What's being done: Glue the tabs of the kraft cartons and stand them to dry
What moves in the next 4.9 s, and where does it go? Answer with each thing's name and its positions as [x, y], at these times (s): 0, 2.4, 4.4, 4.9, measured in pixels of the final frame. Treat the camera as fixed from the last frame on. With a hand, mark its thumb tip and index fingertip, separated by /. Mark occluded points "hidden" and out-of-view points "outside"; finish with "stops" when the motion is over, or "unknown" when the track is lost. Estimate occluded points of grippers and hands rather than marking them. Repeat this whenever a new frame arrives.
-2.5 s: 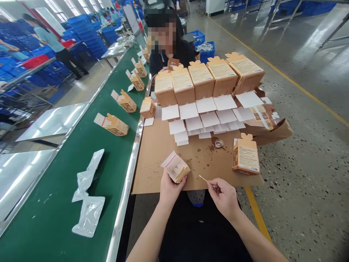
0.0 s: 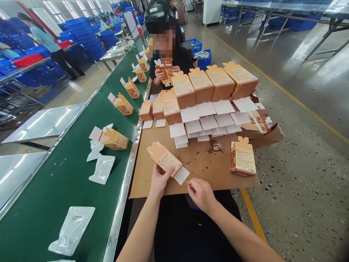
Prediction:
cotton swab: [187, 183] [212, 183] [214, 183] [225, 188]
kraft carton: [165, 158] [117, 122] stops
kraft carton: [171, 108] [152, 141] [98, 171] [98, 171]
left hand: [173, 166]/[165, 162] [155, 146]/[155, 140] [132, 173]/[122, 175] [155, 116]/[150, 117]
right hand: [189, 183]/[188, 191] [215, 184]/[214, 191] [218, 186]/[218, 194] [229, 193]/[227, 200]

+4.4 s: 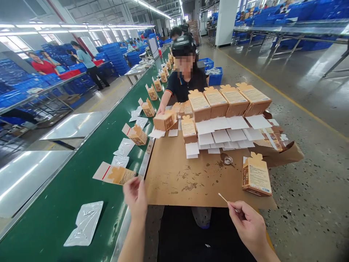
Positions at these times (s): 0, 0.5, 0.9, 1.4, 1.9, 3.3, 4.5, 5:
cotton swab: [225, 199] [237, 207] [235, 202] [230, 160] [213, 180] [219, 204] [225, 202] [205, 198]
kraft carton: [165, 122] [165, 122] [166, 141] [176, 172] [178, 171] [138, 175] [131, 162] [131, 162]
kraft carton: hidden hidden hidden [183, 131] [183, 131] [183, 131] hidden [175, 171]
left hand: [144, 178]/[134, 179] [169, 126]/[164, 126] [168, 147]/[165, 144] [180, 177]/[176, 171] [182, 177]/[177, 171] [151, 176]/[135, 173] unknown
right hand: [229, 203]/[229, 213] [241, 213]/[239, 220] [241, 210]/[238, 218] [232, 162]/[232, 167] [219, 182]/[216, 188] [224, 206]/[222, 215] [229, 206]/[229, 214] [211, 201]/[208, 209]

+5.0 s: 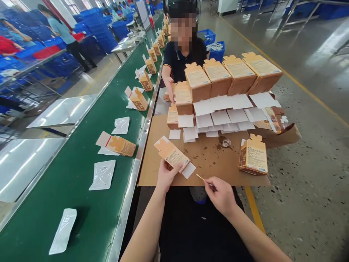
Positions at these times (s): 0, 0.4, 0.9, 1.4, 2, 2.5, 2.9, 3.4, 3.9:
cotton swab: [202, 179] [197, 175] [213, 179] [216, 178] [222, 178] [232, 150] [228, 144] [193, 182] [211, 184]
kraft carton: [172, 154] [176, 156] [184, 164] [107, 180] [113, 163] stops
kraft carton: [173, 116] [173, 116] [173, 116] [173, 116] [173, 116] [157, 132] [173, 159] [179, 156] [182, 171]
left hand: [181, 164]/[173, 158] [185, 167]/[172, 156] [189, 174]/[176, 166] [126, 176]/[102, 180] [157, 133]/[156, 133] [158, 135]/[158, 133] [177, 165]/[173, 159] [184, 165]/[174, 158] [188, 179]/[177, 168]
right hand: [208, 181]/[205, 188] [201, 176]/[199, 184] [215, 181]/[215, 189] [220, 181]/[219, 188] [226, 182]/[224, 188] [236, 153]/[236, 159] [231, 144]/[233, 149] [197, 184]/[195, 191] [215, 186]/[213, 194]

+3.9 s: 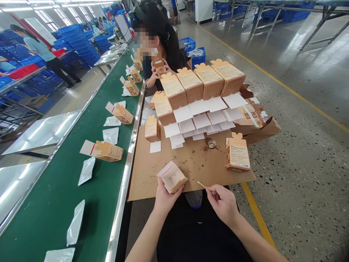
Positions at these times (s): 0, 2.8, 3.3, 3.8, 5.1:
cotton swab: [203, 186] [232, 182] [230, 180] hidden [188, 172]
kraft carton: [173, 178] [104, 149] [103, 141] [113, 111] [113, 111]
kraft carton: [153, 129] [153, 129] [153, 129] [153, 129] [161, 163]
left hand: [182, 184]/[169, 174] [123, 159]/[119, 151] [122, 149]/[108, 146] [132, 132]/[130, 131] [173, 170]/[162, 162]
right hand: [207, 188]/[206, 196] [233, 189]/[237, 189] [232, 184]/[235, 188] unknown

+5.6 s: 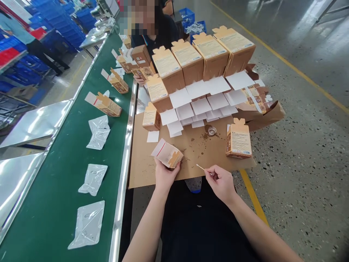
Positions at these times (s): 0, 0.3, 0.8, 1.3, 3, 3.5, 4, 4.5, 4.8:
cotton swab: [202, 168] [212, 168] [214, 168] [212, 172] [211, 168] [212, 167] [217, 131] stops
kraft carton: [168, 155] [96, 171] [85, 121] stops
kraft carton: [151, 118] [151, 118] [151, 118] [142, 127] [87, 186] [71, 158] stops
kraft carton: hidden hidden hidden hidden [132, 104] [132, 104] [149, 111] [135, 149] [150, 149]
left hand: [178, 162]/[164, 156] [129, 166]/[109, 170] [125, 162]/[111, 163] [149, 132]/[148, 131] [122, 176]/[97, 183] [114, 182]/[96, 189] [155, 115]/[154, 118] [157, 157]/[154, 151] [165, 153]/[161, 149]
right hand: [205, 170]/[207, 178] [215, 170]/[216, 178] [216, 170]/[215, 176] [217, 173]/[216, 182] [214, 170]/[216, 177] [215, 169]/[216, 175] [222, 132]/[220, 138] [222, 131]/[222, 136] [218, 135]/[218, 139]

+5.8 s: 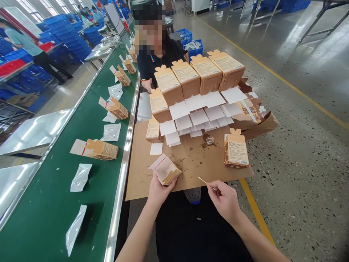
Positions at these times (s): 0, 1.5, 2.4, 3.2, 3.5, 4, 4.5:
cotton swab: [204, 181] [212, 179] [184, 172] [204, 180] [198, 178] [213, 178] [203, 177]
kraft carton: [166, 170] [99, 137] stops
kraft carton: [154, 130] [154, 131] [159, 157] [106, 182] [86, 191] [77, 175] [77, 175]
left hand: [176, 179]/[166, 170] [156, 134]/[153, 131] [172, 165]/[157, 159] unknown
right hand: [207, 183]/[206, 190] [217, 184]/[217, 190] [187, 173]/[187, 180] [207, 183]/[208, 190] [202, 180]/[204, 188] [216, 180]/[216, 186] [208, 179]/[208, 186]

